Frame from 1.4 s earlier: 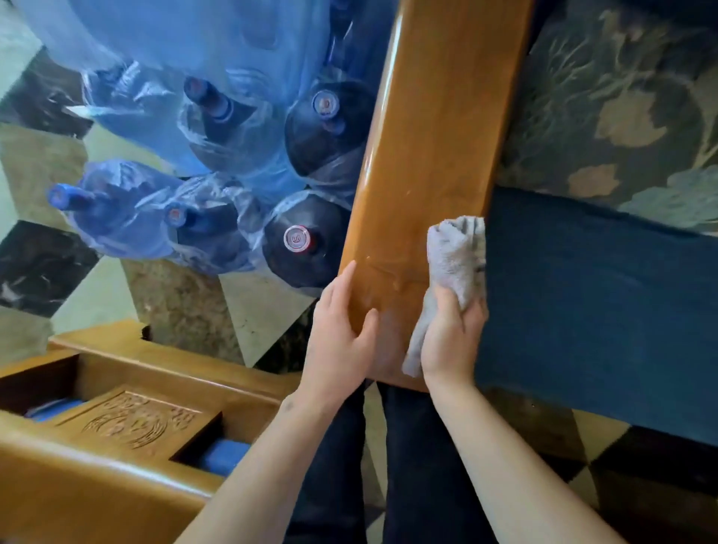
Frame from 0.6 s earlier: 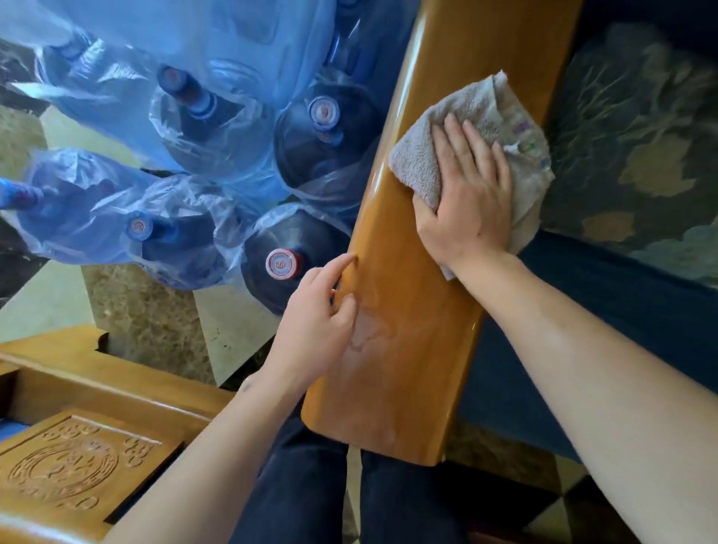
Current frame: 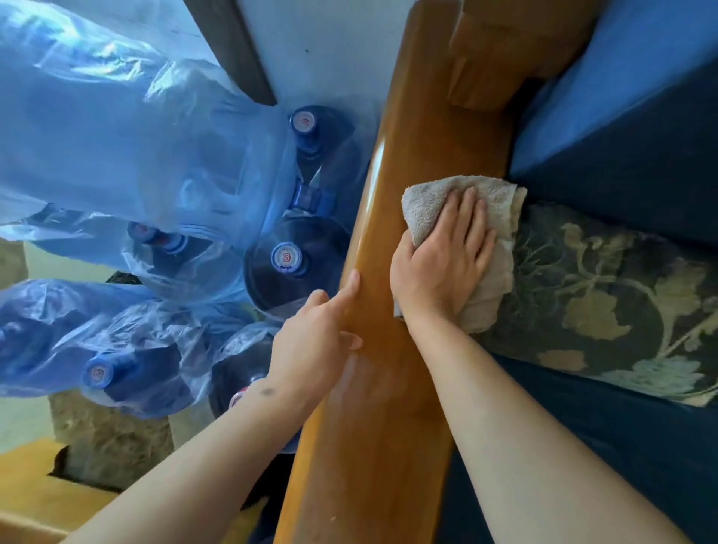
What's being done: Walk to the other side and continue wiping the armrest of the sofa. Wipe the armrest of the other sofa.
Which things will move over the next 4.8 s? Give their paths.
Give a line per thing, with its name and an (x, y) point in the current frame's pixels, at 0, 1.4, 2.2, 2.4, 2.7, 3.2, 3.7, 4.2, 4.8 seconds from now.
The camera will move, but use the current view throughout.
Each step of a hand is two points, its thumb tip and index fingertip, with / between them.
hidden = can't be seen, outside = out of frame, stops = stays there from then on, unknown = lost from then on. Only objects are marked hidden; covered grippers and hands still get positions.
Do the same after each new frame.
grey towel: (466, 239) (382, 433) (403, 384) (436, 241) (452, 151) (453, 157) (402, 386) outside hidden
left hand: (347, 329)/(351, 261) outside/(277, 502) (273, 451)/(291, 420) (359, 416)/(328, 333) (361, 387)/(351, 277) (367, 394)/(350, 280) (277, 502)/(283, 455) outside unknown
right hand: (415, 229)/(464, 192) (315, 469)/(330, 404) (363, 437)/(351, 380) (388, 258)/(409, 202) (401, 149)/(431, 101) (395, 160)/(424, 110) (339, 417)/(348, 357) outside unknown

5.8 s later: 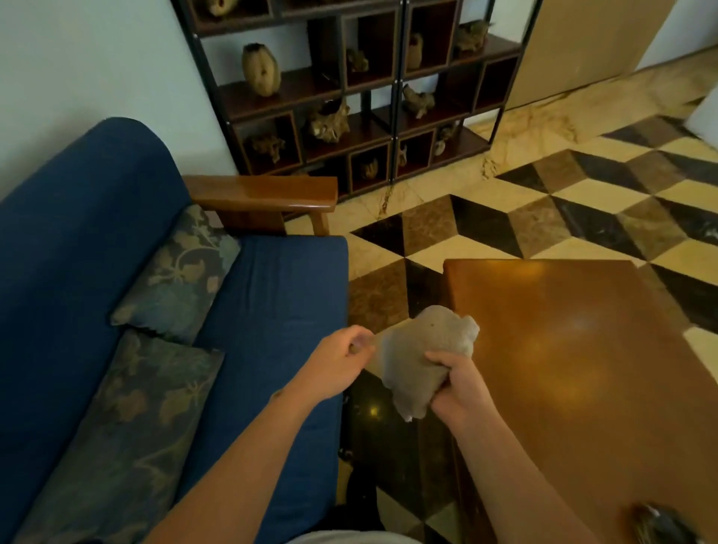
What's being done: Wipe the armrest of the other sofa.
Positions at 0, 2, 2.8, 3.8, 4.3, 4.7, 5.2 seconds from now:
grey towel: (421, 354) (350, 164) (311, 167) (286, 180) (268, 178) (241, 179) (208, 179)
left hand: (373, 344)/(378, 335) (323, 174)/(318, 175) (301, 192)/(292, 190) (270, 196)/(250, 200) (262, 201)/(228, 194) stops
right hand: (422, 355)/(441, 342) (349, 157)/(347, 165) (305, 164)/(307, 168) (275, 190)/(271, 177) (258, 186)/(255, 174) unknown

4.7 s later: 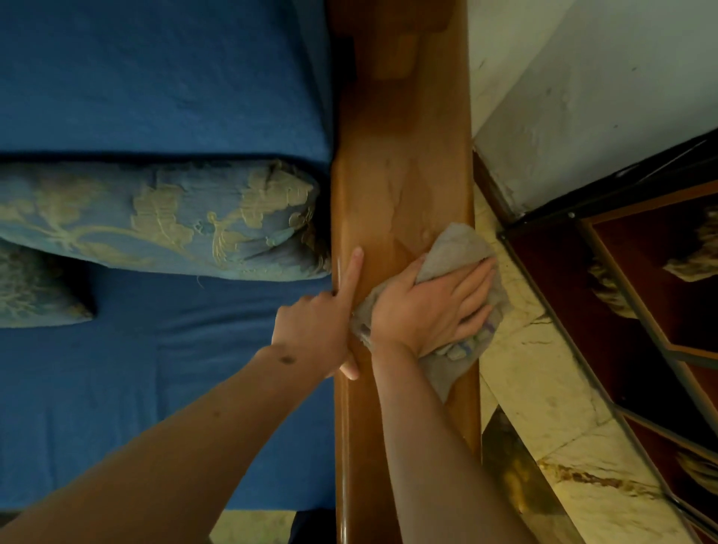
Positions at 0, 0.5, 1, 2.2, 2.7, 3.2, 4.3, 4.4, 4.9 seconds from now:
grey towel: (436, 289) (440, 168) (411, 164) outside (445, 353) (422, 179) (412, 458) (415, 502) outside
left hand: (358, 376)/(358, 250) (357, 380)/(357, 252) (361, 374)/(332, 259) (342, 470)/(359, 417) (367, 341)/(339, 227) (368, 344)/(342, 226) (372, 530)/(333, 472) outside/(341, 505) outside

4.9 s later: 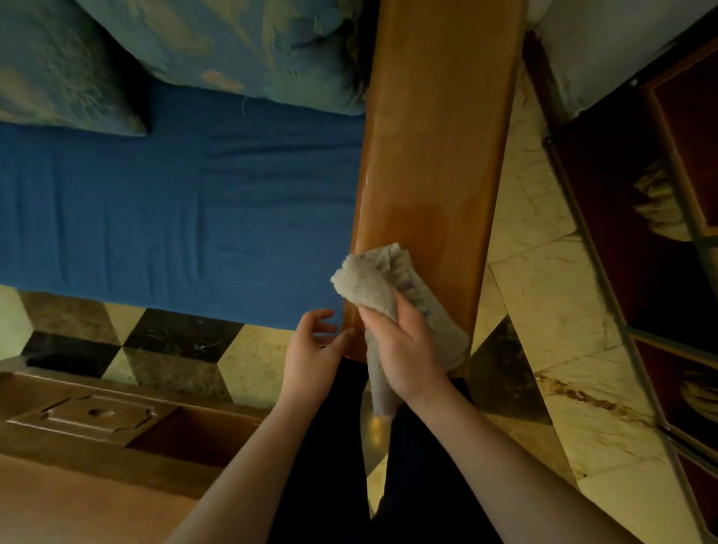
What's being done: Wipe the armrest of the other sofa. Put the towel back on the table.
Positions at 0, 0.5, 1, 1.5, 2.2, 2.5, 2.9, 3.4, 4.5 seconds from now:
grey towel: (395, 314) outside hidden outside outside outside outside outside outside
left hand: (349, 327)/(334, 311) outside unknown
right hand: (358, 298)/(345, 267) outside unknown

